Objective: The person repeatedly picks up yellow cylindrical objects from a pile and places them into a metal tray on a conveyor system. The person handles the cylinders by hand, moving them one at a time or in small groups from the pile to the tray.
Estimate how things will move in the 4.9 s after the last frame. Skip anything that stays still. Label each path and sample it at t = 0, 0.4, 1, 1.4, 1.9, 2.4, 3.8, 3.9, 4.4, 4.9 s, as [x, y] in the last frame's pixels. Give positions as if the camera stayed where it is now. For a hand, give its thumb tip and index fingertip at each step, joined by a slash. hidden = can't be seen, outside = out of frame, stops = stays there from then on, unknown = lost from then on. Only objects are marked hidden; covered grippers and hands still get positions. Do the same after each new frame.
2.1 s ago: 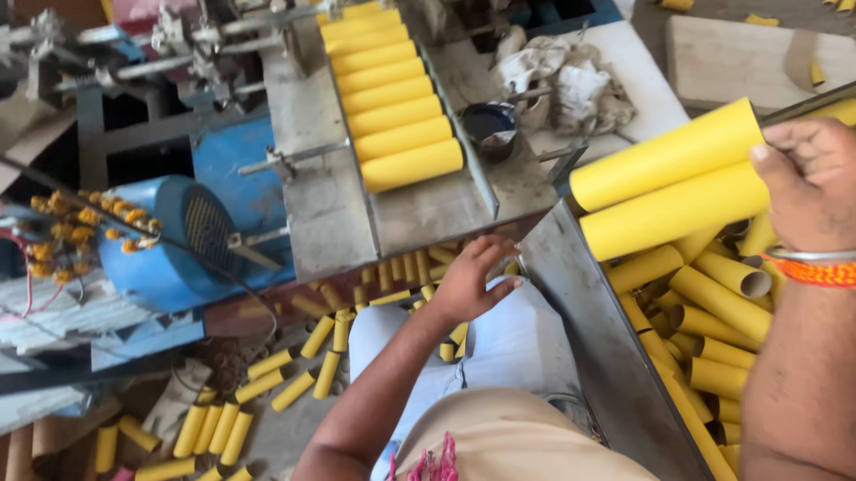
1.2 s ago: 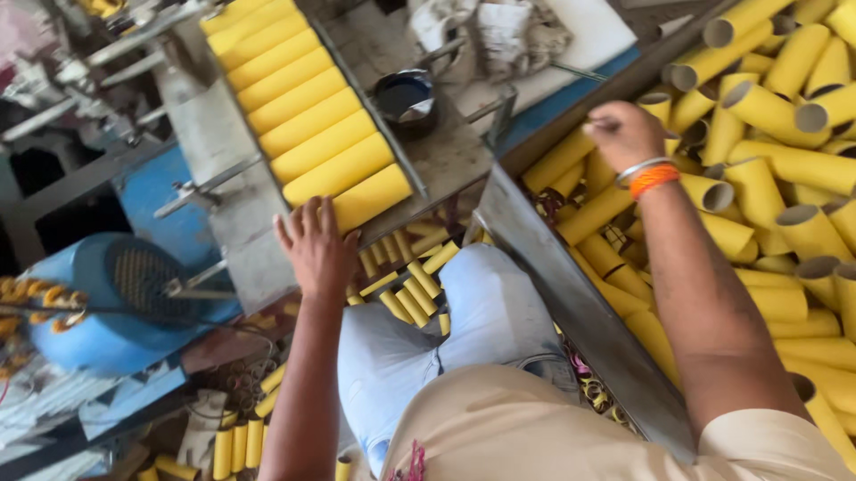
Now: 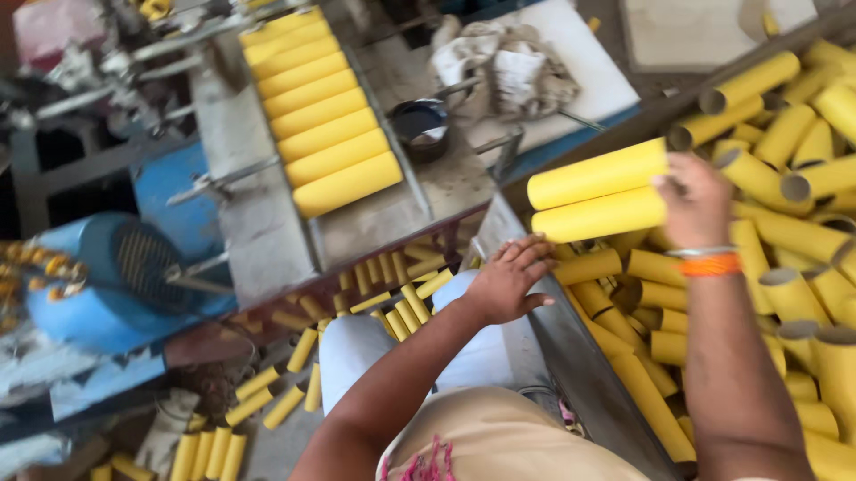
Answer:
pair of yellow cardboard tubes: [599, 191] [515, 164] [374, 201] [361, 206] [320, 135] stops
pair of yellow cardboard tubes: hidden hidden hidden hidden [580, 241] [573, 246] [365, 209] [366, 209] [353, 219] [333, 184]
left hand: [553, 300]/[555, 260] [459, 275]/[434, 243] [372, 239]/[371, 205] [353, 247]/[352, 213] [586, 269]/[587, 249] [578, 261]/[567, 245] [381, 250]/[374, 221] [367, 243]/[364, 214] [410, 265]/[399, 226] [578, 317]/[573, 294]
right hand: [654, 181]/[662, 161] [569, 143]/[583, 112] [410, 170]/[408, 154] [547, 184]/[554, 173] [590, 259]/[593, 241] [613, 215]/[613, 196] [400, 182]/[399, 157] [390, 186]/[394, 164] [613, 242]/[623, 228] [617, 321]/[616, 304]

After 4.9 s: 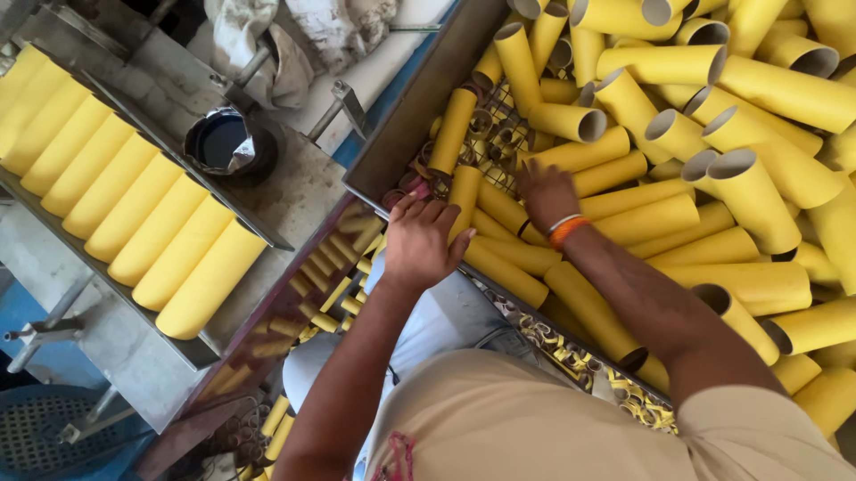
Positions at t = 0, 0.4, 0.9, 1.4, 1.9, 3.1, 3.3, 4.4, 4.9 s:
pair of yellow cardboard tubes: [588, 163] [586, 160] [429, 139] [243, 228] [206, 241] [220, 262] [216, 244] [86, 217] [86, 217]
pair of yellow cardboard tubes: hidden hidden hidden hidden hidden [453, 161] [454, 157] [446, 93] [299, 138]
left hand: [472, 230]/[458, 209] [463, 229]/[448, 212] [420, 270]/[371, 228] [287, 285]/[225, 269] [252, 251]/[191, 227] [239, 269]/[190, 228] [242, 291]/[203, 242] [251, 325]/[198, 307] [214, 326]/[117, 310]
right hand: [534, 193]/[526, 178] [532, 196]/[534, 187] [516, 104]/[508, 73] [283, 171]/[271, 134] [234, 193]/[212, 179] [468, 166]/[469, 140] [441, 169]/[447, 138] [442, 101]/[448, 102] [325, 69]/[304, 36]

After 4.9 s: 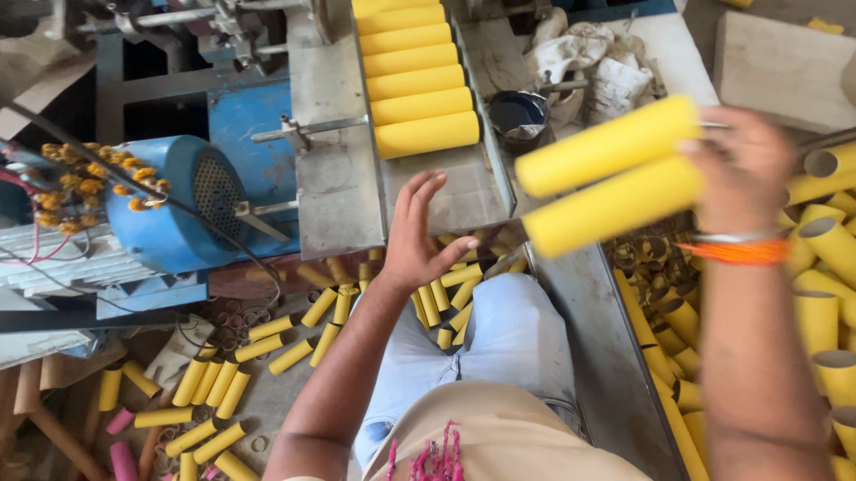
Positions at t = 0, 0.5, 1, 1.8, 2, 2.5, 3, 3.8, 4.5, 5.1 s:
pair of yellow cardboard tubes: [609, 176] [433, 175] [419, 170] [420, 62] stops
pair of yellow cardboard tubes: hidden hidden hidden [709, 322] [677, 317] [699, 187] [448, 181] [433, 113] stops
pair of yellow cardboard tubes: hidden hidden hidden hidden hidden hidden hidden [611, 329] [595, 311] [664, 308]
left hand: [477, 242]/[444, 180] [426, 215]/[413, 173] [499, 240]/[498, 201] [610, 358]/[634, 318] [617, 351]/[641, 308] [541, 254]/[524, 199] [447, 218]/[439, 167] [485, 263]/[483, 212] [523, 311]/[528, 276] [508, 305]/[508, 266]
right hand: [690, 155]/[705, 129] [525, 162]/[527, 149] [716, 338]/[728, 324] [662, 313]/[664, 306] [675, 310]/[670, 302] [760, 205]/[757, 182] [511, 179]/[507, 160] [621, 320]/[627, 295] [579, 312]/[566, 298] [676, 291]/[674, 283]

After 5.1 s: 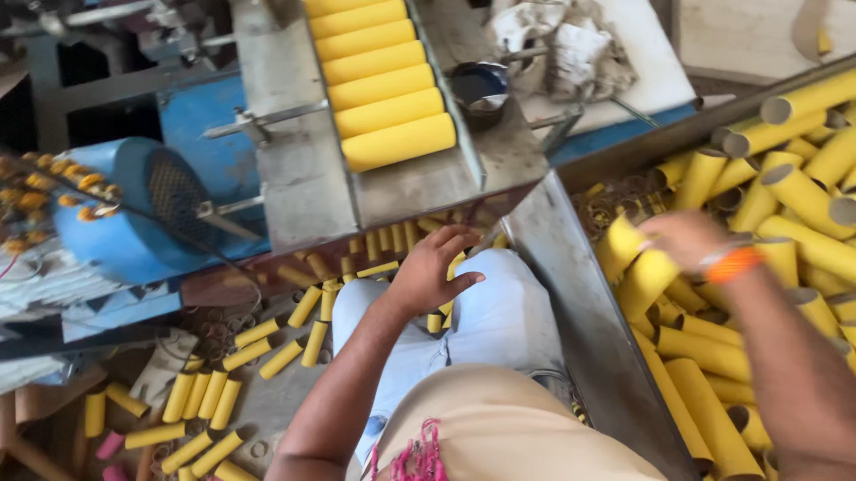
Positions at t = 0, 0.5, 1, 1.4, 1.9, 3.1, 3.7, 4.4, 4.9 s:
pair of yellow cardboard tubes: [635, 265] [455, 133] [409, 156] [370, 58] stops
pair of yellow cardboard tubes: hidden hidden hidden [617, 243] [610, 267] [505, 154] [420, 168] [392, 141] [392, 141]
left hand: [483, 280]/[478, 241] [434, 210]/[406, 152] [390, 200]/[375, 153] [535, 247]/[540, 200] [623, 280]/[616, 251] [465, 222]/[421, 151] [412, 208]/[403, 167] [601, 263]/[600, 255] [596, 263]/[602, 251]
right hand: [645, 247]/[643, 240] [505, 98]/[502, 65] [592, 157]/[601, 140] [615, 253]/[636, 232] [596, 239]/[626, 234] [574, 138]/[577, 125] [576, 163]/[577, 144] [582, 244]/[580, 217] [582, 256]/[578, 239]

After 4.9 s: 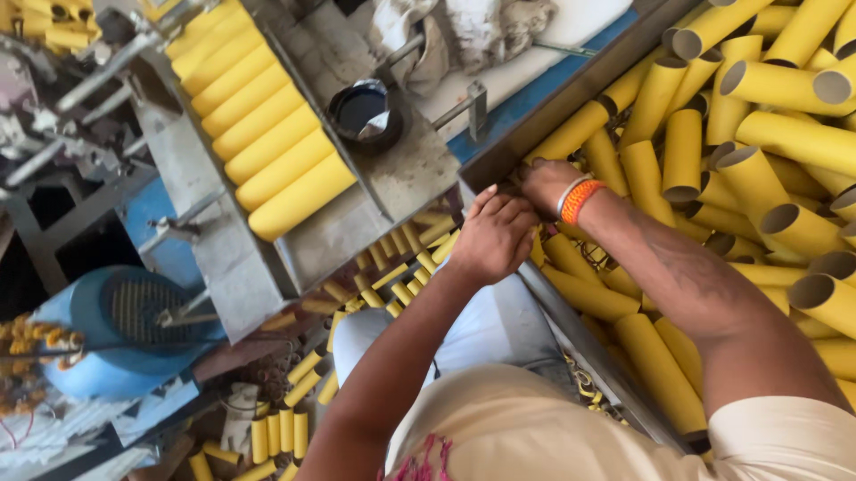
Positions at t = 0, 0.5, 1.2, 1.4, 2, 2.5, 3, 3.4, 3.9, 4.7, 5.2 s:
pair of yellow cardboard tubes: [542, 224] [594, 110] [389, 193] [346, 205] [329, 208] [252, 119] stops
pair of yellow cardboard tubes: hidden hidden hidden hidden hidden [618, 185] [614, 193] [616, 186] [610, 176] [601, 146] [307, 210]
left hand: [532, 238]/[536, 222] [458, 250]/[422, 201] [385, 266]/[337, 224] [370, 252]/[322, 211] [330, 259]/[291, 225] [565, 242]/[560, 205] [569, 229]/[556, 211] [562, 219]/[550, 199] [561, 224]/[544, 199] [500, 204]/[470, 156] [345, 238]/[306, 195]
right hand: [539, 218]/[530, 200] [666, 96]/[653, 94] [409, 176]/[399, 166] [375, 185]/[364, 173] [516, 136]/[510, 113] [598, 222]/[601, 195] [610, 190]/[596, 159] [590, 196]/[597, 169] [590, 200]/[597, 153] [677, 136]/[667, 128] [353, 175]/[336, 173]

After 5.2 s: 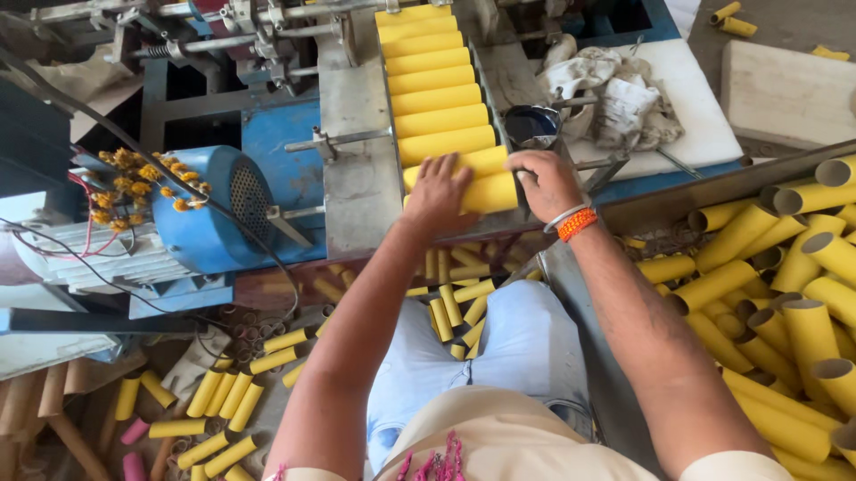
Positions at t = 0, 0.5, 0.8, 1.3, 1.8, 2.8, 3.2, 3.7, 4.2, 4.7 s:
pair of yellow cardboard tubes: [468, 180] [479, 182] [481, 138] stops
pair of yellow cardboard tubes: hidden hidden [695, 291] [704, 281] [698, 287] [471, 193] [471, 167] stops
pair of yellow cardboard tubes: hidden hidden hidden hidden hidden hidden [671, 347] [647, 343] [659, 331] [654, 205]
left hand: [481, 219]/[469, 170] [466, 226]/[458, 181] [635, 296]/[643, 258] [680, 280]/[670, 258] [676, 279]/[668, 263] [468, 232]/[461, 189] [550, 256]/[559, 217] [677, 353]/[683, 325] [683, 338]/[692, 310] [655, 286]/[667, 205]
right hand: [519, 172]/[509, 164] [685, 275]/[689, 262] [646, 327]/[667, 311] [692, 306]/[698, 289] [632, 281]/[634, 274] [558, 182]/[556, 169] [705, 305]/[712, 291] [657, 388]/[645, 363] [691, 375]/[680, 357] [715, 202]/[730, 177]

